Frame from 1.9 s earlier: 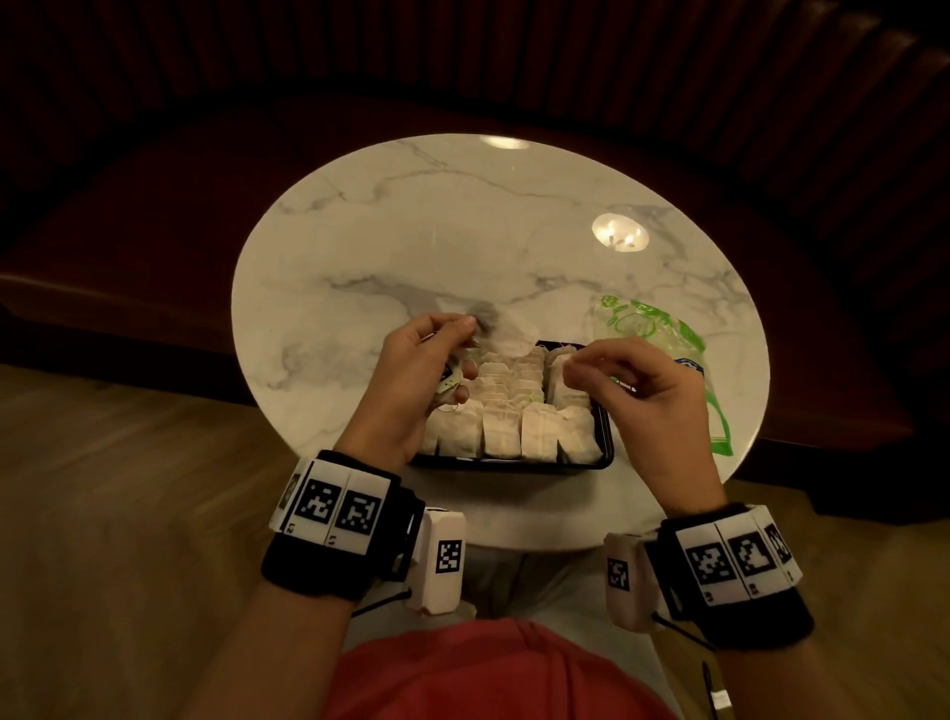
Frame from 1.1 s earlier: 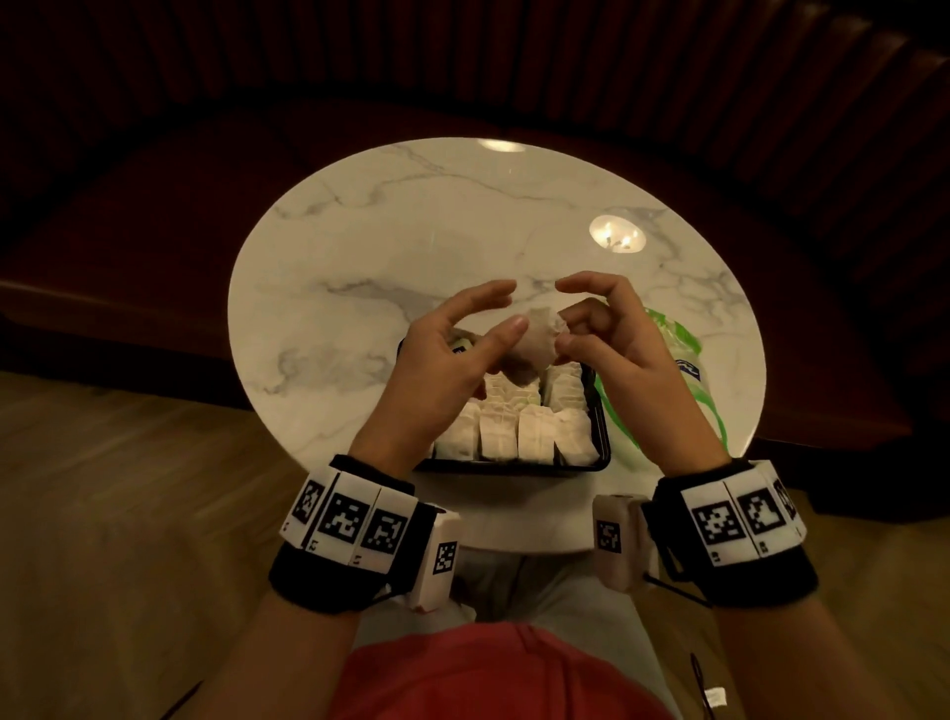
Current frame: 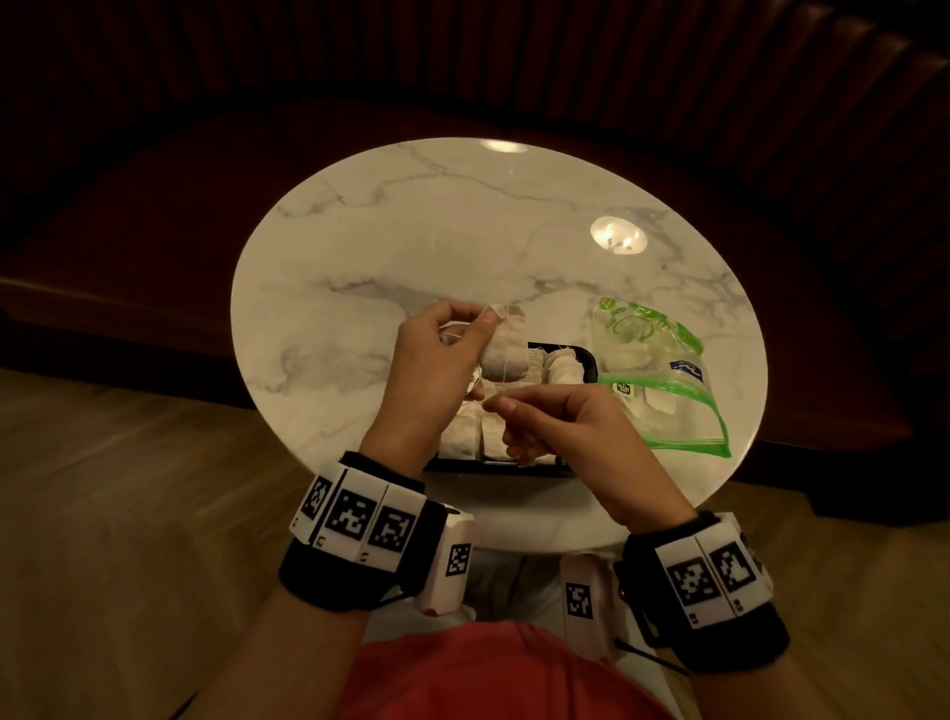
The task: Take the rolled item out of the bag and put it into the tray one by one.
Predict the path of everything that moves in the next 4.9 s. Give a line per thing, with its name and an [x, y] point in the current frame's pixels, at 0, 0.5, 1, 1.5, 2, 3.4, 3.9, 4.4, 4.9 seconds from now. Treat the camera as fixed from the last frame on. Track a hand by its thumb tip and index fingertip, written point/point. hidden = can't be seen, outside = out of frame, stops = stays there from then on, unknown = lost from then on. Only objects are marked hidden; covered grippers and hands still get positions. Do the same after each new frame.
tea bag with green tag: [505, 343] [521, 384] [515, 393] [509, 385] [509, 398] [482, 393] [492, 387] [487, 364] [507, 352]
left hand: [492, 309]/[494, 315] [527, 351]/[527, 355] [520, 366]/[524, 370] [502, 347]/[514, 355] [513, 399]/[503, 398] [490, 341]/[503, 323] [488, 372]/[506, 401] [480, 351]/[500, 348] [501, 360]/[483, 333]
right hand: [506, 403]/[486, 404] [539, 386]/[529, 390] [535, 351]/[533, 355] [539, 336]/[516, 350] [515, 401]/[506, 369] [487, 363]/[485, 371] [500, 346]/[499, 361] [505, 355]/[497, 349] [518, 345]/[516, 353]

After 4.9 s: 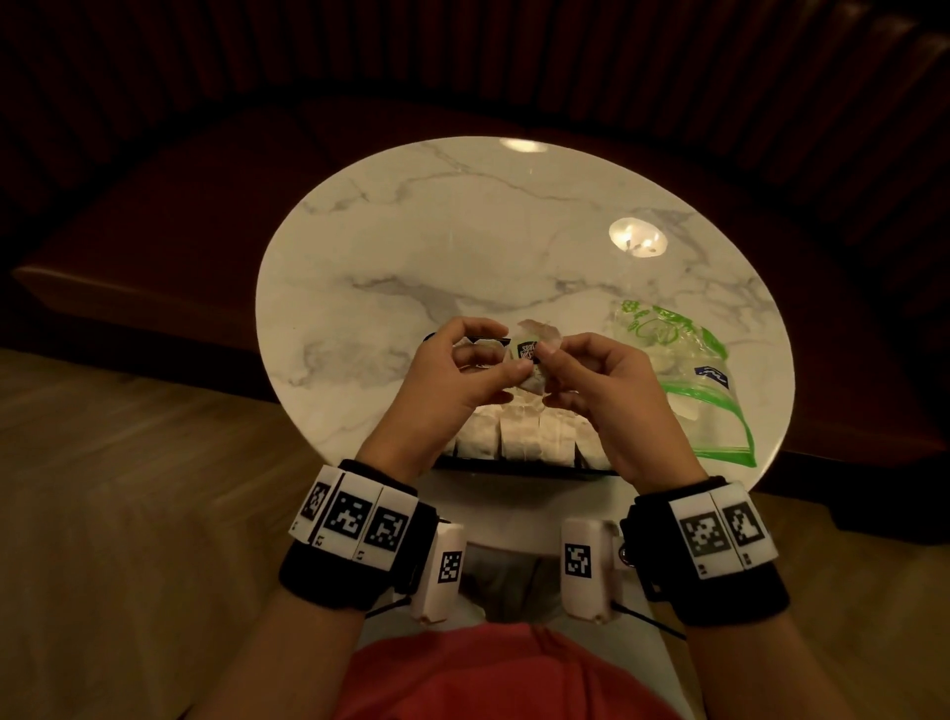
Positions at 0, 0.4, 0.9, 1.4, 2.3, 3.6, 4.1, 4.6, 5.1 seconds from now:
tea bag with green tag: [531, 353] [539, 347] [520, 363] [496, 343] [526, 375] [520, 362] [514, 345] [527, 352] [528, 353]
left hand: [525, 361]/[507, 333] [496, 352]/[501, 342] [511, 342]/[521, 339] [478, 312]/[493, 314] [522, 336]/[537, 344] [502, 327]/[516, 339] [490, 313]/[512, 323] [519, 336]/[524, 320] [521, 333]/[525, 319]
right hand: [542, 346]/[540, 354] [555, 339]/[553, 346] [538, 359]/[525, 349] [542, 365]/[531, 352] [540, 356]/[533, 356] [556, 335]/[552, 318] [528, 357]/[529, 331] [558, 337]/[556, 307] [561, 328]/[558, 325]

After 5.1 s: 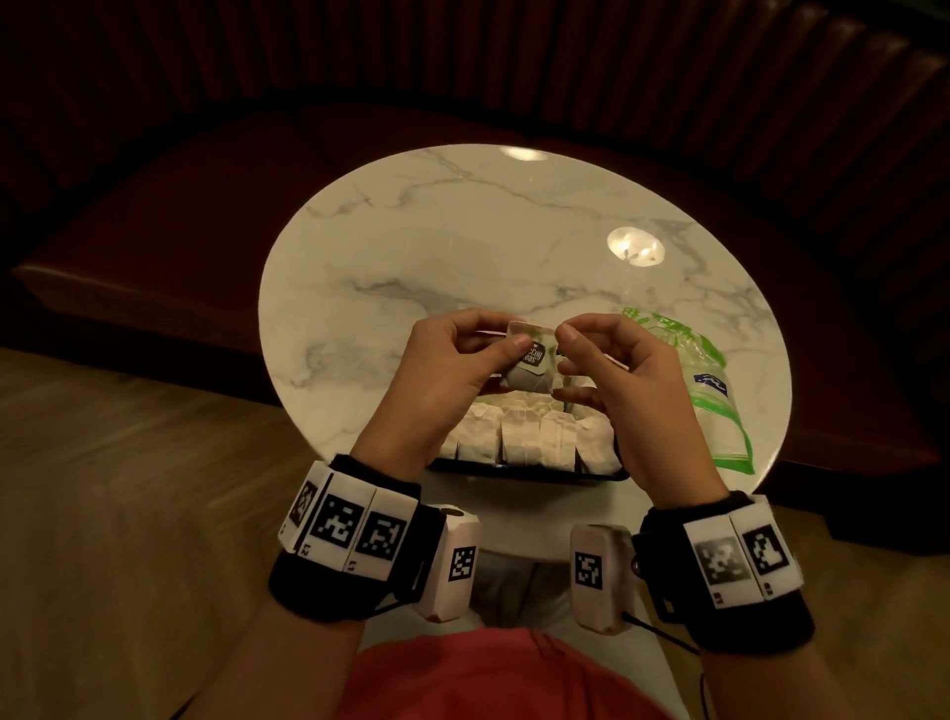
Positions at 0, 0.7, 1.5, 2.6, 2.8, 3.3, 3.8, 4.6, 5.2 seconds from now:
tea bag with green tag: [531, 358] [523, 370] [533, 383] [522, 374] [522, 369] [498, 352] [489, 409] [479, 435] [479, 435]
clear and green zip bag: [695, 386] [695, 386] [695, 386] [695, 386] [695, 386] [695, 386] [695, 386] [695, 386] [722, 359]
left hand: [525, 338]/[529, 324] [524, 343]/[526, 327] [536, 334]/[548, 360] [517, 378]/[523, 334] [517, 380]/[504, 328] [492, 372]/[483, 344] [433, 377]/[428, 357] [421, 382]/[411, 354] [657, 417]/[684, 419]
right hand: [564, 333]/[561, 330] [552, 350]/[533, 351] [553, 343]/[543, 350] [541, 349]/[538, 335] [533, 341]/[520, 343] [529, 338]/[528, 320] [505, 401]/[510, 391] [531, 410]/[534, 406] [665, 420]/[661, 394]

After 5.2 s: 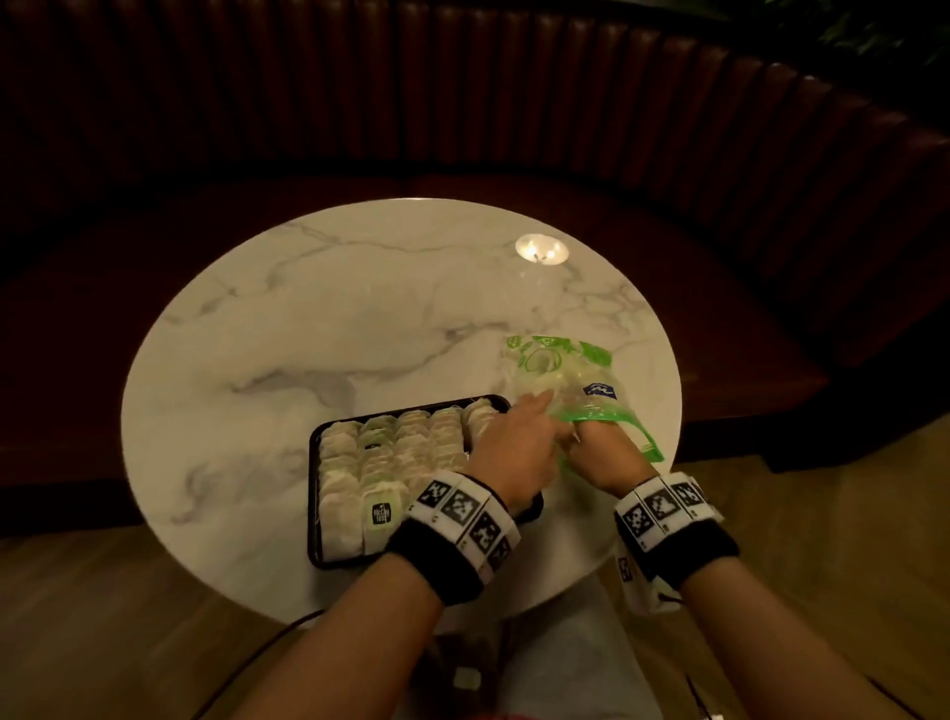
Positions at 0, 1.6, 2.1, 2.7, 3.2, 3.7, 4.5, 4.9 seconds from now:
clear and green zip bag: [573, 387] [571, 388] [554, 372] [557, 388] [572, 388] [572, 388] [555, 381] [563, 387]
bunch of tea bags: hidden [577, 388] [576, 411] [621, 387] [456, 400] [458, 422] [454, 426] [416, 404]
white tea bag: hidden hidden hidden hidden hidden hidden [490, 407] [452, 379]
left hand: [550, 444]/[577, 437] [520, 420]/[540, 411] [522, 408]/[543, 396] [523, 356]/[533, 359] [446, 341]/[493, 367] [499, 366]/[512, 382] [470, 397]/[472, 385] [429, 365]/[432, 360]
right hand: [565, 439]/[558, 413] [565, 413]/[568, 399] [549, 407]/[549, 386] [593, 389]/[587, 355] [444, 385]/[440, 355] [481, 338]/[489, 279] [548, 408]/[554, 406] [560, 411]/[559, 398]

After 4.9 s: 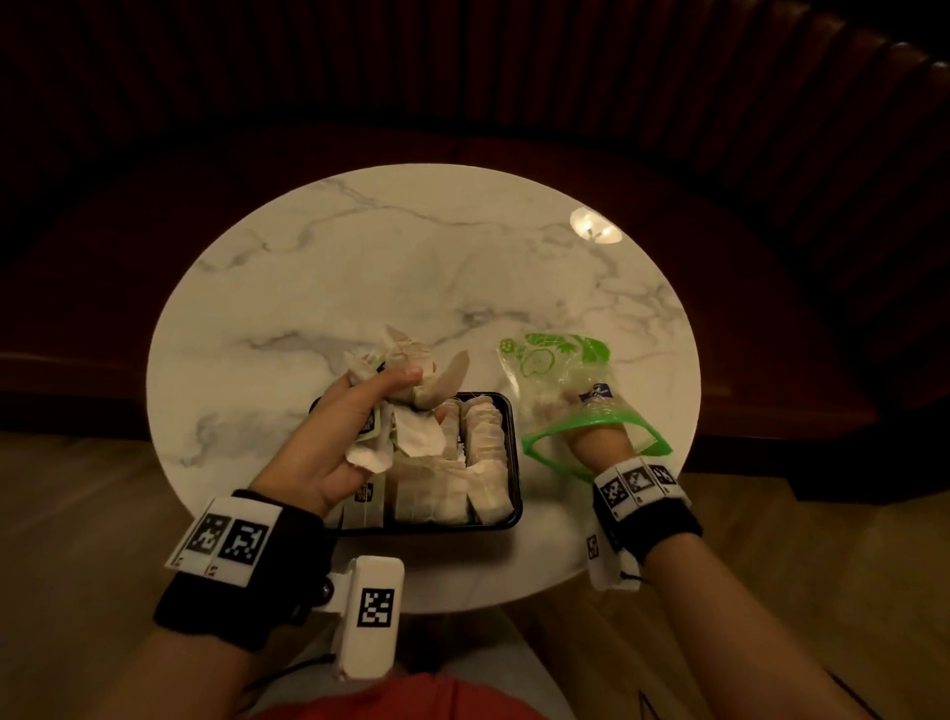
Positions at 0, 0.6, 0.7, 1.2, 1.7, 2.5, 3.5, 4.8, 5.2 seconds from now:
clear and green zip bag: [570, 393] [567, 378] [559, 374] [552, 379] stops
bunch of tea bags: [404, 401] [377, 355] [383, 355] [381, 369] [342, 378] [337, 391] [361, 400] [341, 404] [347, 407]
white tea bag: hidden [572, 415] [575, 418] [537, 428] [492, 458] [477, 485] [462, 488] stops
white tea bag: [444, 380] [420, 332] [424, 334] [421, 353] [378, 368] [371, 380] [403, 392] [440, 492] [430, 491]
left hand: [418, 366]/[429, 356] [394, 318]/[406, 310] [400, 320]/[410, 313] [396, 334]/[410, 335] [356, 354]/[375, 349] [351, 367]/[365, 356] [382, 373]/[408, 374] [368, 377]/[382, 382] [370, 374]/[393, 380]
right hand: [564, 417]/[567, 401] [580, 402]/[569, 393] [582, 410]/[569, 412] [560, 427]/[531, 418] [504, 455]/[495, 451] [483, 494]/[482, 471] [432, 406]/[438, 357] [453, 505]/[442, 470] [434, 434]/[432, 414]

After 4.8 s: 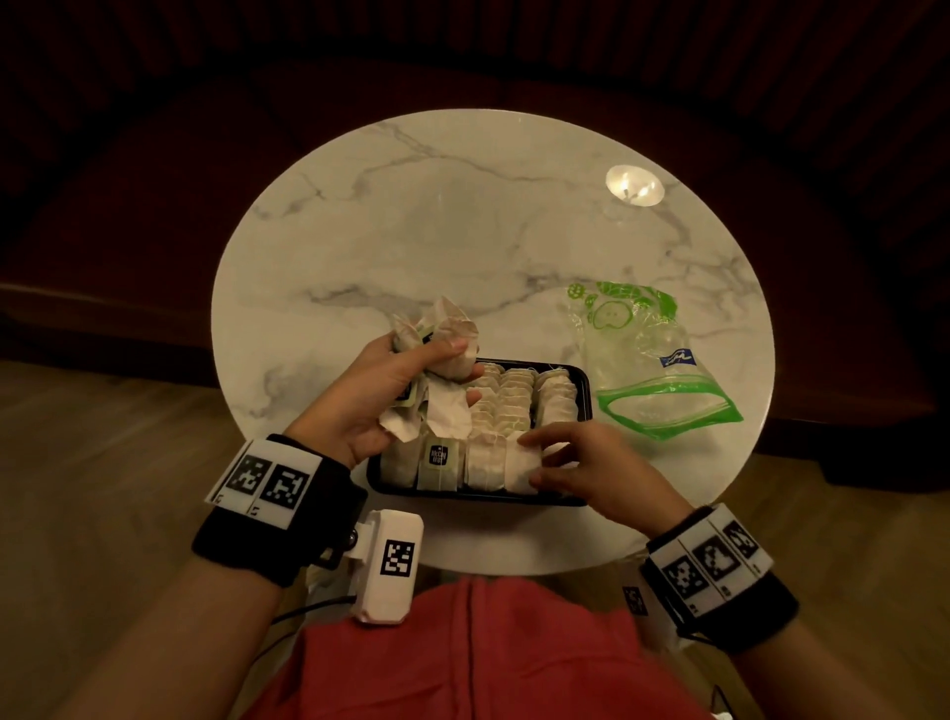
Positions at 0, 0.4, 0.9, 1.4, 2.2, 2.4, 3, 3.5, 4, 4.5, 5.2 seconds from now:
bunch of tea bags: [433, 368] [439, 371] [436, 376] [414, 370] [398, 377] [403, 378] [412, 413] [393, 394] [402, 386] [403, 375] [406, 387]
white tea bag: [456, 336] [460, 337] [485, 339] [521, 365] [474, 463] stops
tea bag with green tag: hidden hidden hidden [423, 322] [409, 330] [414, 333] [448, 342] [476, 313] [462, 346] [451, 323] [465, 344]
left hand: [466, 342]/[472, 347] [469, 339]/[482, 346] [466, 331]/[487, 330] [442, 332]/[452, 332] [428, 341]/[437, 334] [434, 342]/[444, 338] [450, 346]/[470, 358] [423, 315]/[437, 339] [454, 340]/[459, 324] [438, 316]/[434, 297] [458, 336]/[473, 330]
right hand: [530, 475]/[517, 438] [522, 404]/[518, 382] [508, 333]/[505, 338] [536, 363]/[545, 360] [480, 477]/[475, 440] [481, 468]/[476, 432] [484, 312]/[475, 316] [514, 290]/[502, 291] [493, 301]/[482, 301] [476, 352]/[482, 314] [491, 328]/[490, 290]

